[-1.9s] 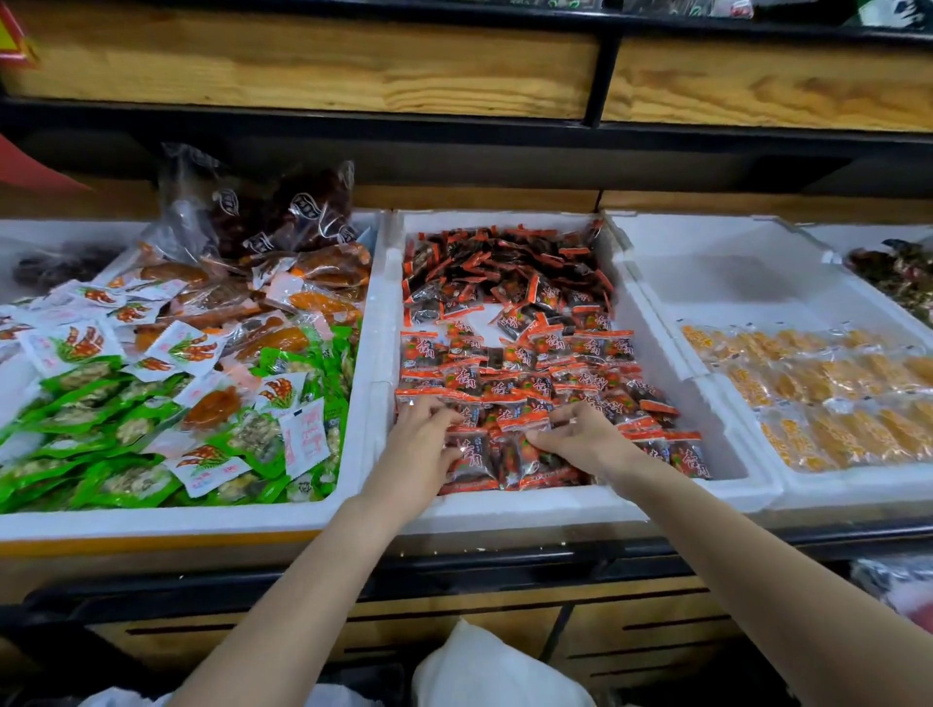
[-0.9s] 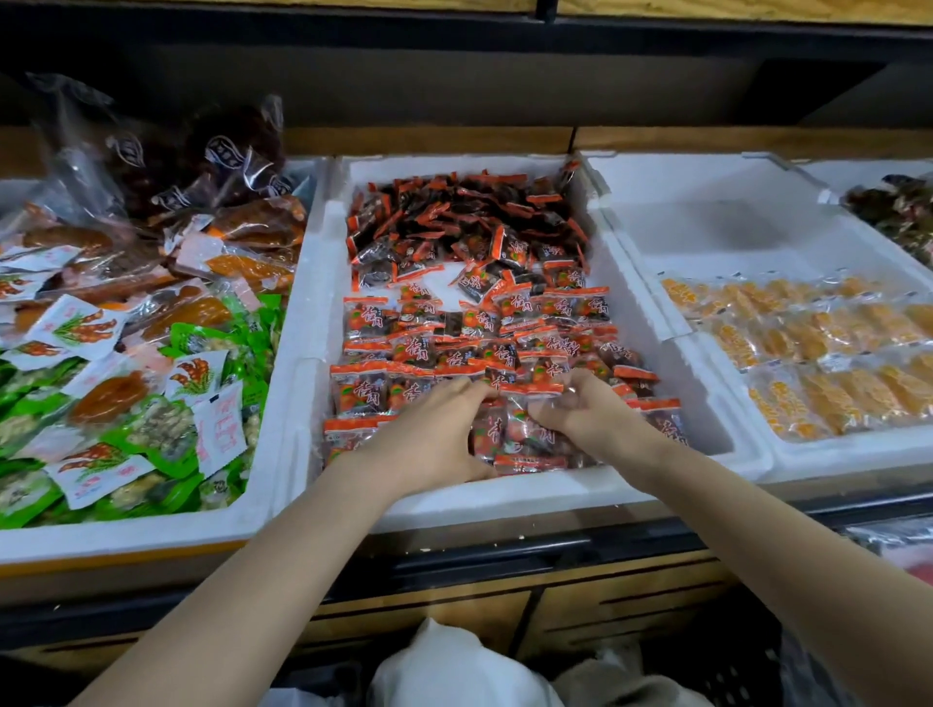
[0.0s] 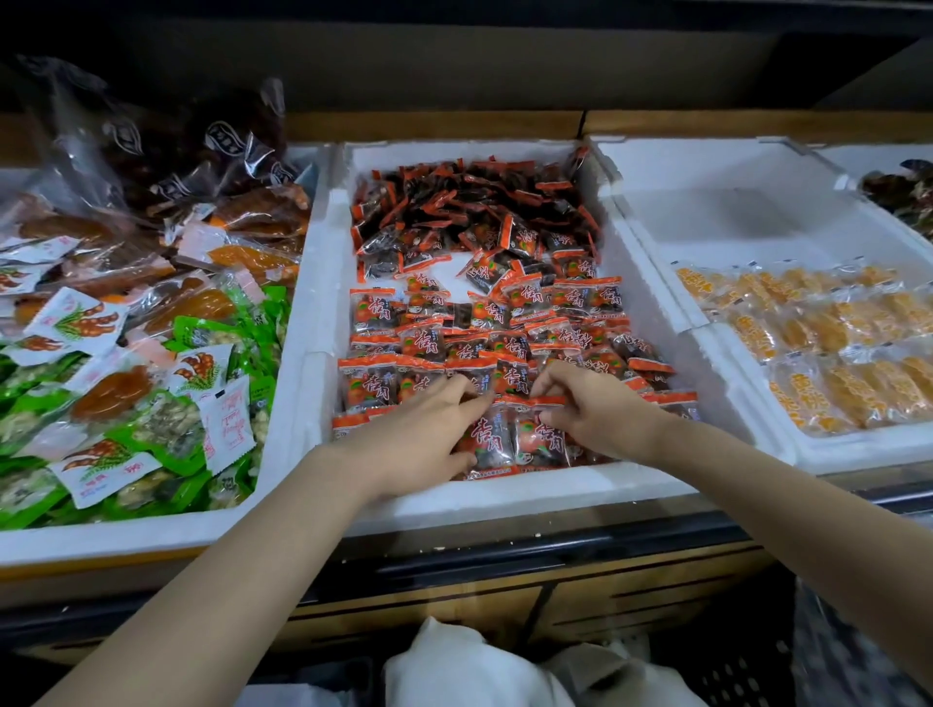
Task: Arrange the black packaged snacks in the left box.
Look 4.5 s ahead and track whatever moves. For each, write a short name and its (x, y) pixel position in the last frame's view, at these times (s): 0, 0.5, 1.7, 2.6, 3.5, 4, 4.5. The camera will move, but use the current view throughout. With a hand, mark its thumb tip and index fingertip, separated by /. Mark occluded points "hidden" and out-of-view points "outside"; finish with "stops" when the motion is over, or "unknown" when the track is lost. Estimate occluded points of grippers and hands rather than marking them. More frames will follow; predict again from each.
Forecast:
black snack packet with orange edges: hidden hidden hidden hidden (367, 265) (332, 236) (342, 239)
black snack packet with orange edges: hidden hidden (496, 203) (329, 232) hidden hidden hidden
black snack packet with orange edges: hidden hidden (431, 216) (304, 206) (340, 228) (301, 216) (313, 215)
left hand: (488, 451)/(507, 372) (496, 402)/(509, 361) (437, 207)/(424, 212) (331, 219)/(318, 214) (353, 213)/(362, 235) (353, 229)/(317, 217) (358, 223)/(312, 209)
right hand: (538, 404)/(531, 398) (533, 371)/(522, 347) (510, 167)/(511, 175) (386, 224)/(410, 223) (373, 253)/(377, 252) (397, 209)/(406, 228) (426, 212)/(424, 217)

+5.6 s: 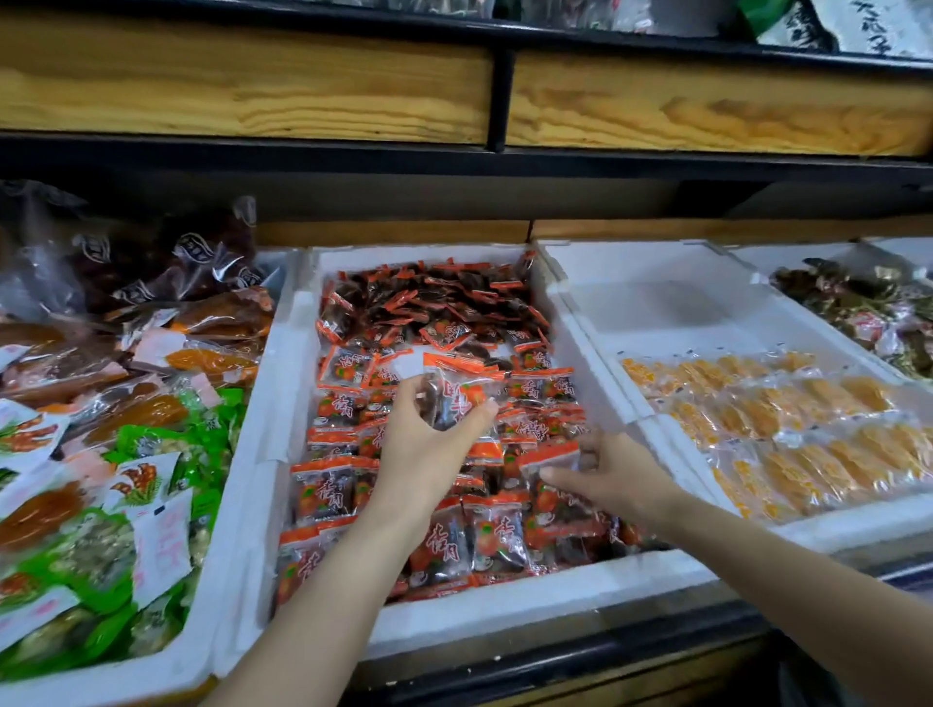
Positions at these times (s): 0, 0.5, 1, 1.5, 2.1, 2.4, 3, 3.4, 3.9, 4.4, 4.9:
black snack packet with orange edges: (555, 488) (558, 533) stops
black snack packet with orange edges: (469, 401) (495, 436) (546, 474) (625, 477) (637, 510) (615, 495) (608, 521) stops
black snack packet with orange edges: hidden hidden hidden (556, 474) (564, 465) (522, 463) (549, 487) (583, 479) (648, 501) (648, 517) (651, 516)
black snack packet with orange edges: (446, 376) (469, 412) (502, 425) (537, 438) (575, 427) (515, 418) (528, 436) (545, 426) (532, 447) (548, 456) (610, 433)
left hand: (497, 393)/(443, 360) (530, 421)/(476, 398) (599, 517)/(557, 455) (585, 485)/(527, 416) (601, 488)/(578, 423) (544, 440)/(534, 421) (529, 431)/(521, 421) (550, 430)/(566, 443) (532, 438)/(539, 465) (564, 470)/(557, 448) (609, 463)/(579, 418)
right hand: (537, 476)/(573, 487) (550, 452)/(554, 435) (561, 460)/(559, 459) (617, 504)/(606, 476) (627, 500)/(630, 509) (610, 488)/(623, 489) (605, 470)/(615, 457) (573, 501)/(594, 535) (656, 489)/(675, 486) (668, 504)/(627, 486) (617, 425)/(620, 426)

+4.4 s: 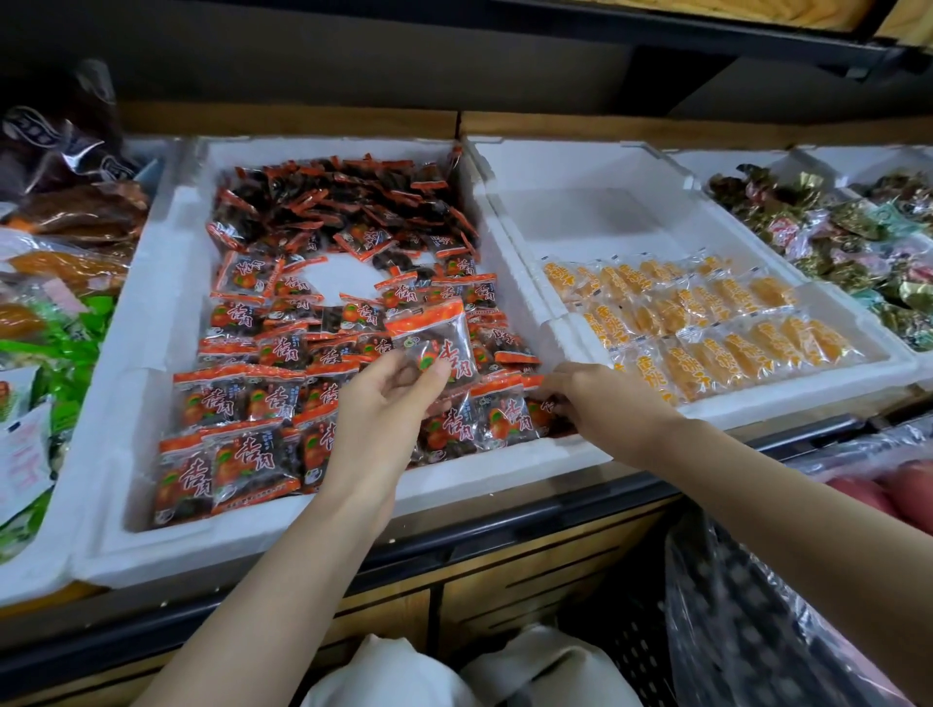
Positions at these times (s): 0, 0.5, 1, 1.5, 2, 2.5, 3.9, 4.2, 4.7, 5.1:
black snack packet with orange edges: (434, 347) (507, 326) (499, 344) (517, 353) stops
black snack packet with orange edges: hidden hidden hidden (362, 237) (362, 237) (387, 241) (333, 251) (329, 245) (316, 226) (306, 218)
black snack packet with orange edges: hidden hidden hidden hidden hidden hidden hidden hidden (343, 255) (331, 237)
left hand: (449, 359)/(442, 338) (501, 354)/(477, 312) (513, 396)/(498, 352) (488, 346)/(480, 316) (410, 267)/(389, 249) (403, 259)/(376, 249) (344, 255)/(326, 236) (328, 243)/(325, 228) (337, 198)/(351, 218) (323, 225)/(312, 222)
right hand: (567, 395)/(531, 382) (512, 315)/(516, 317) (512, 352)/(492, 308) (499, 320)/(483, 284) (451, 246)/(444, 202) (466, 218)/(466, 210) (443, 251)/(458, 225) (470, 228)/(464, 225) (339, 260)/(338, 240) (379, 307)/(390, 266)

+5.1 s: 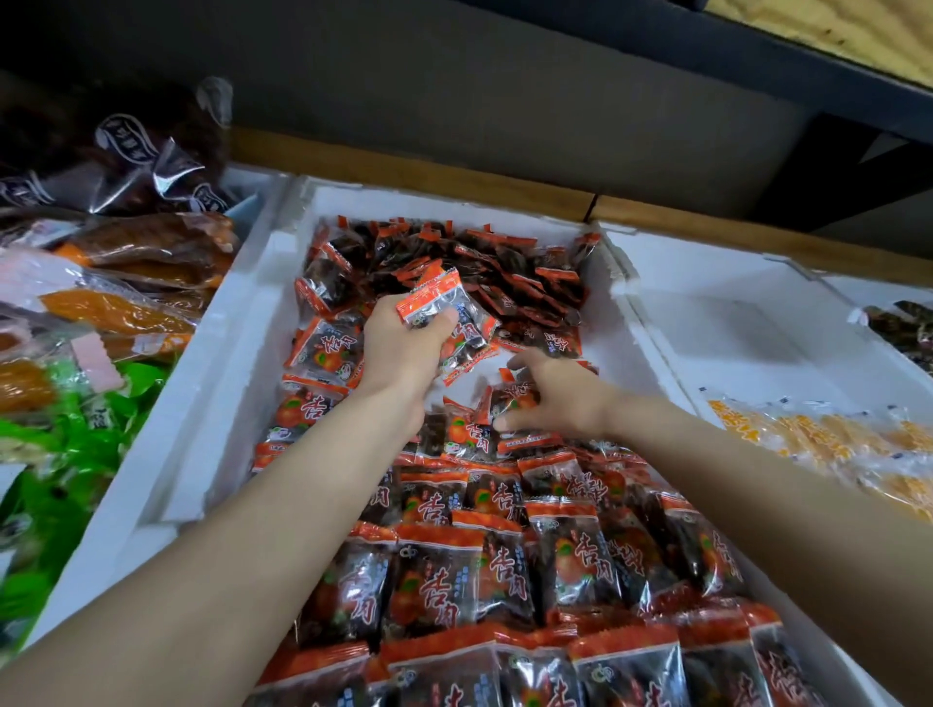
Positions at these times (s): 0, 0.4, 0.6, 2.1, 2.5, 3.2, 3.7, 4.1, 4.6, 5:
black snack packet with orange edges: (442, 306) (463, 312) (498, 335) (478, 397) (492, 426) (490, 454) (495, 459) (465, 463) (486, 582) (503, 583)
black snack packet with orange edges: (455, 328) (474, 340) (503, 364) (472, 429) (475, 458) (496, 457) (525, 454) (564, 535) (557, 548) (563, 550)
black snack packet with orange edges: (513, 391) (556, 358) (627, 423) (571, 534) (570, 560) (574, 581) (574, 581) hidden hidden hidden
left hand: (451, 313)/(434, 304) (480, 318)/(463, 307) (519, 342)/(500, 322) (497, 404)/(458, 356) (496, 426)/(467, 376) (464, 392)/(498, 396) (529, 416)/(531, 409) (459, 384)/(462, 403) (484, 515)/(502, 489) (511, 505)/(521, 483)
right hand: (493, 426)/(508, 367) (528, 378)/(557, 346) (591, 402)/(606, 407) (538, 582)/(521, 472) (571, 564)/(520, 501) (522, 445)/(539, 404) (519, 448)/(535, 397) (573, 482)/(569, 477) (538, 547)/(518, 462) (546, 531)/(520, 449)

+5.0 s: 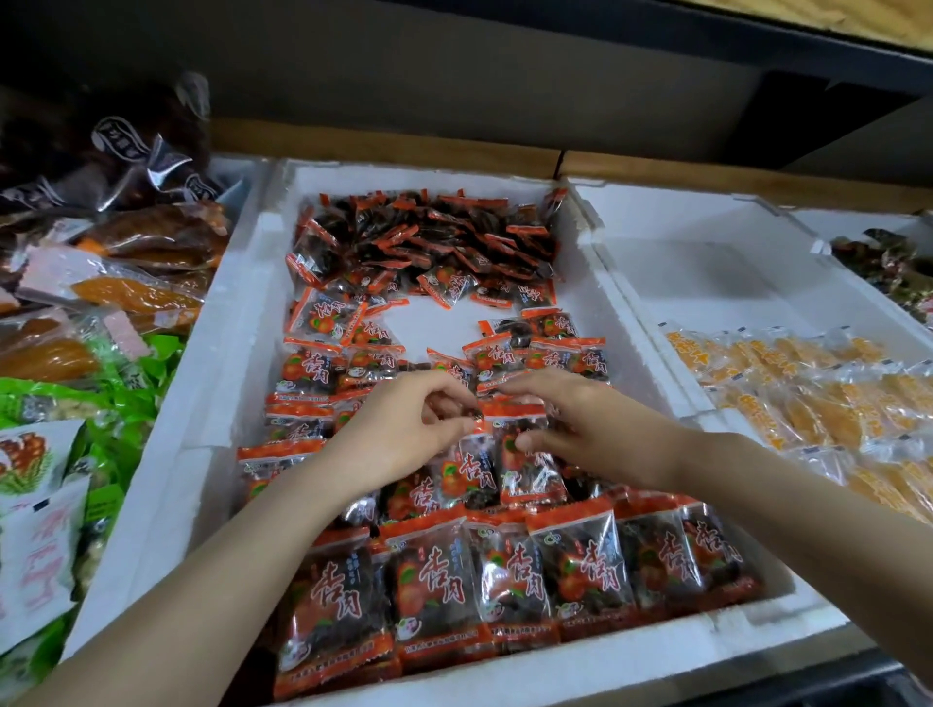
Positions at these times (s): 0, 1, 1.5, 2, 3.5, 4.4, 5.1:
black snack packet with orange edges: (526, 455) (465, 460) (465, 460) (465, 460) (465, 460) hidden hidden
black snack packet with orange edges: hidden (311, 239) (326, 249) (290, 255) (320, 271) (157, 292) (181, 406)
black snack packet with orange edges: hidden hidden hidden hidden (369, 258) (243, 304) (280, 420)
black snack packet with orange edges: hidden hidden hidden hidden (382, 334) (290, 460) hidden
left hand: (479, 422)/(485, 403) (318, 278)/(342, 231) (365, 231)/(369, 241) (318, 246)/(295, 223) (386, 297)/(379, 263) (256, 312)/(210, 270) (281, 429)/(246, 373)
right hand: (509, 439)/(487, 378) (478, 237)/(483, 228) (371, 298)/(346, 244) (422, 268)/(427, 231) (368, 272)/(382, 219) (267, 445)/(285, 431) (309, 411)/(310, 354)

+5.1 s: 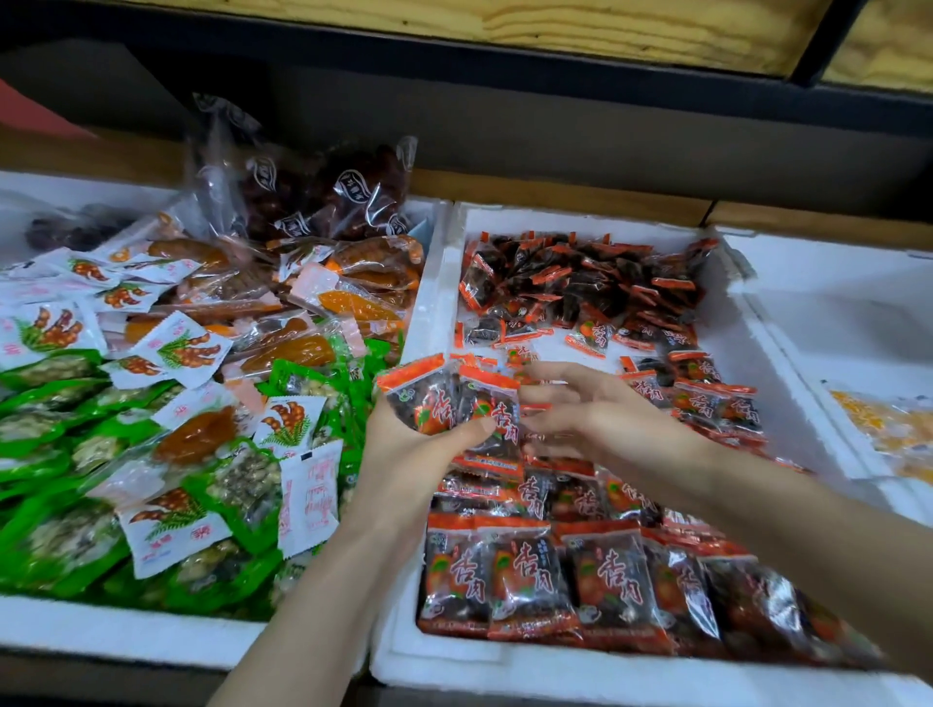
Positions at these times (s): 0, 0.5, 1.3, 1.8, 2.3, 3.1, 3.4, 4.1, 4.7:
black snack packet with orange edges: (421, 399) (451, 413) (474, 434) (489, 436) (544, 451) (541, 484) (543, 486) (517, 452) hidden
black snack packet with orange edges: (490, 423) (568, 454) hidden hidden hidden hidden hidden hidden hidden
black snack packet with orange edges: hidden (486, 395) (530, 447) (588, 392) (586, 477) (600, 438) (612, 437) (583, 479) (593, 486)
left hand: (494, 430)/(465, 381) (487, 413)/(472, 377) (506, 399)/(504, 390) (508, 385)/(530, 400) (601, 487)/(598, 431) (550, 470)/(560, 443) (547, 469)/(558, 442) (533, 455)/(525, 436) (543, 439)/(542, 395)
right hand: (518, 418)/(513, 372) (560, 421)/(573, 437) (549, 459)/(516, 410) (602, 416)/(608, 412) (602, 462)/(593, 396) (611, 442)/(612, 414) (606, 417)/(628, 417) (584, 472)/(570, 425) (590, 340)/(598, 367)

